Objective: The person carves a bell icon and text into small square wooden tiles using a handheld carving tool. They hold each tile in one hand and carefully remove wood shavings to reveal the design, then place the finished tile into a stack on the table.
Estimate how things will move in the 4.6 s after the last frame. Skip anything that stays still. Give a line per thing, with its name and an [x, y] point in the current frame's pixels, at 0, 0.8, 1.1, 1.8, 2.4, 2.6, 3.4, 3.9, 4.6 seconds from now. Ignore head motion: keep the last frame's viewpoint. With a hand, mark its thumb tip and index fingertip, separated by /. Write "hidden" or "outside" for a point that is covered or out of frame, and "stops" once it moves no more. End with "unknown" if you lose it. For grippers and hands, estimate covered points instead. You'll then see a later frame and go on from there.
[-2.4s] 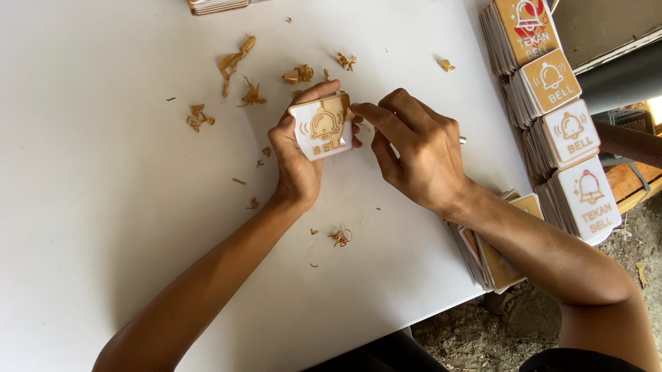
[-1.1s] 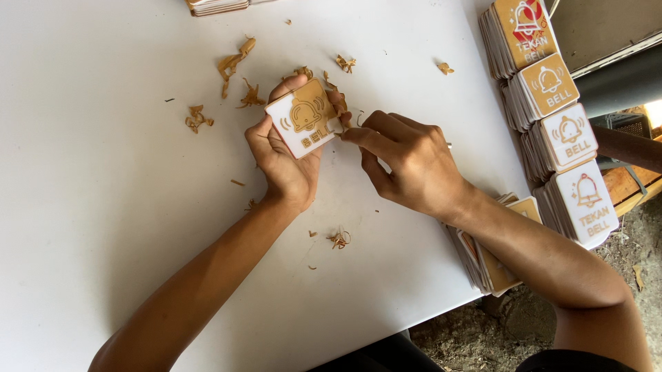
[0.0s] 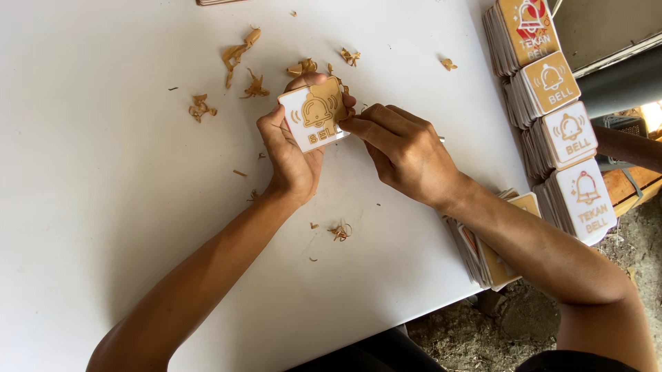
square white bell tile: [316, 115] [320, 119] [321, 120] [341, 128] [325, 119] [325, 118] [323, 121] [329, 119] [320, 113]
silver craft knife: [391, 132] [398, 133] [400, 126] [405, 116] [399, 118] [397, 116] [397, 118] [409, 102] [428, 77]
left hand: [276, 101]/[318, 72] [284, 105]/[332, 78] [285, 104]/[334, 80] [312, 107]/[360, 102] [286, 102]/[334, 72] [287, 102]/[325, 68] [285, 108]/[326, 75] [300, 109]/[337, 74] [291, 108]/[329, 70]
right hand: [363, 130]/[343, 129] [367, 132]/[343, 123] [378, 122]/[350, 111] [387, 109]/[360, 92] [382, 121]/[358, 95] [381, 116]/[359, 93] [374, 112]/[352, 100] [377, 121]/[353, 118] [436, 82]/[422, 92]

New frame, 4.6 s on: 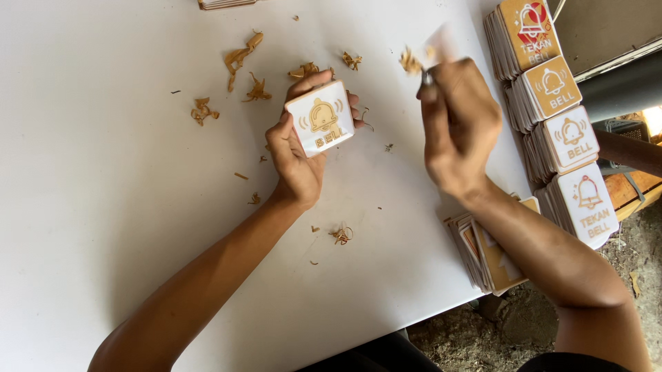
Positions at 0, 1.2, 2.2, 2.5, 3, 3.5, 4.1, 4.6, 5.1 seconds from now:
silver craft knife: [428, 83] [404, 125] [403, 123] [401, 125] [410, 86] [395, 129] [389, 127] [385, 130] [383, 132]
left hand: [292, 112]/[330, 75] [302, 109]/[343, 94] [303, 106]/[340, 94] [301, 109]/[338, 93] [287, 105]/[318, 85] [295, 108]/[333, 88] [293, 108]/[329, 90] [290, 107]/[325, 89] [286, 106]/[321, 84]
right hand: [436, 87]/[422, 97] [379, 139]/[353, 132] [367, 139]/[342, 135] [349, 148]/[341, 152] [410, 88]/[398, 38] [365, 142]/[339, 140] [366, 141]/[336, 138] [356, 143]/[334, 140] [363, 136]/[328, 138]

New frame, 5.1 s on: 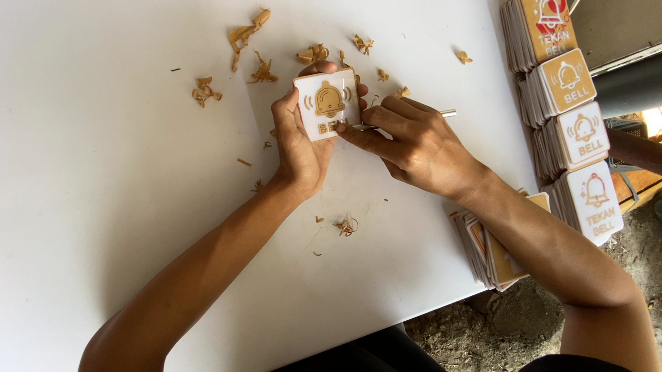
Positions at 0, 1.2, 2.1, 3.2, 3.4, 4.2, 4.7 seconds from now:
silver craft knife: [398, 122] [407, 126] [394, 149] [394, 141] [398, 128] [395, 119] [399, 104]
left hand: [298, 90]/[335, 67] [301, 87]/[343, 72] [301, 87]/[334, 74] [311, 98]/[333, 70] [335, 121]/[337, 70] [334, 104]/[337, 68] [359, 100]/[336, 80]
right hand: [376, 125]/[340, 126] [369, 146]/[365, 105] [369, 165]/[334, 148] [362, 142]/[346, 132] [371, 123]/[359, 111] [376, 116]/[364, 102] [393, 101]/[378, 85]

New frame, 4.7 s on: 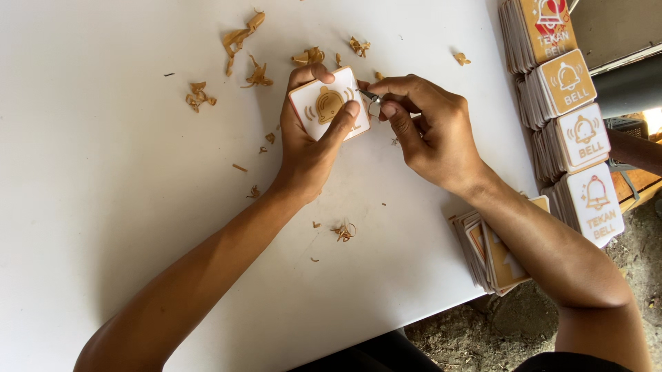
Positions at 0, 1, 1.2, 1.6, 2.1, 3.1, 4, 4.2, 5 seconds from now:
square white bell tile: [329, 106] [325, 104] [325, 105] [322, 103] [318, 99] [322, 102] [317, 100] [317, 100] [317, 107]
silver craft knife: [395, 109] [387, 143] [385, 145] [381, 148] [379, 147] [378, 145] hidden hidden hidden
left hand: [354, 106]/[330, 85] [289, 90]/[321, 84] [289, 92]/[321, 84] [285, 91]/[312, 86] [278, 91]/[305, 86] [285, 93]/[314, 83] [276, 94]/[301, 89] [277, 93]/[300, 90] [280, 100]/[299, 100]
right hand: [389, 106]/[374, 89] [367, 138]/[343, 133] [362, 141]/[339, 139] [359, 143]/[335, 137] [356, 139]/[334, 133] [362, 139]/[335, 131] [350, 144]/[330, 133] [349, 143]/[332, 136] [348, 148]/[328, 141]

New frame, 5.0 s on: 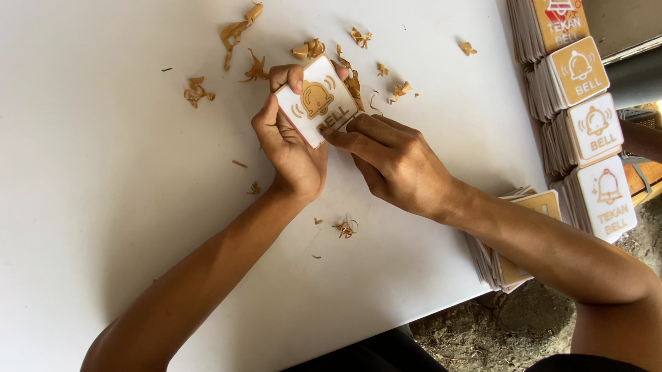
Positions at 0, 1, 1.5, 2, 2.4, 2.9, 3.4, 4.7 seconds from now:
silver craft knife: hidden hidden [376, 150] [381, 142] [382, 143] [380, 143] [384, 141] [388, 121]
left hand: [278, 94]/[299, 94] [277, 98]/[296, 96] [277, 96]/[300, 92] [283, 96]/[306, 97] [284, 94]/[310, 100] [284, 95]/[309, 100] [290, 94]/[315, 98] [278, 86]/[330, 79]
right hand: [350, 143]/[329, 136] [353, 140]/[323, 124] [354, 137]/[332, 131] [354, 142]/[332, 138] [354, 145]/[330, 139] [352, 144]/[329, 140] [355, 143]/[329, 134] [369, 123]/[356, 81]

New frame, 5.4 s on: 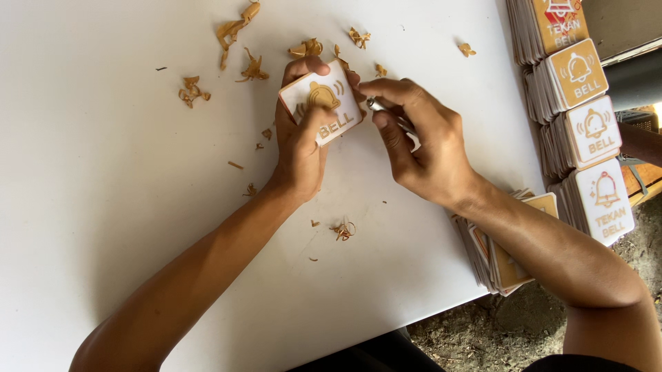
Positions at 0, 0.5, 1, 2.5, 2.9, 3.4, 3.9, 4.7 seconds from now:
silver craft knife: [395, 118] [394, 121] [386, 137] [382, 138] [384, 142] [373, 133] [380, 138] [389, 129]
left hand: [331, 114]/[325, 73] [300, 98]/[327, 81] [294, 99]/[339, 74] [295, 100]/[327, 86] [297, 102]/[338, 85] [293, 99]/[335, 79] [298, 101]/[340, 83] [286, 101]/[337, 83]
right hand: [380, 112]/[366, 89] [375, 118]/[363, 100] [367, 134]/[342, 124] [358, 131]/[341, 119] [366, 135]/[337, 118] [367, 139]/[341, 111] [364, 130]/[339, 112] [369, 124]/[352, 104]

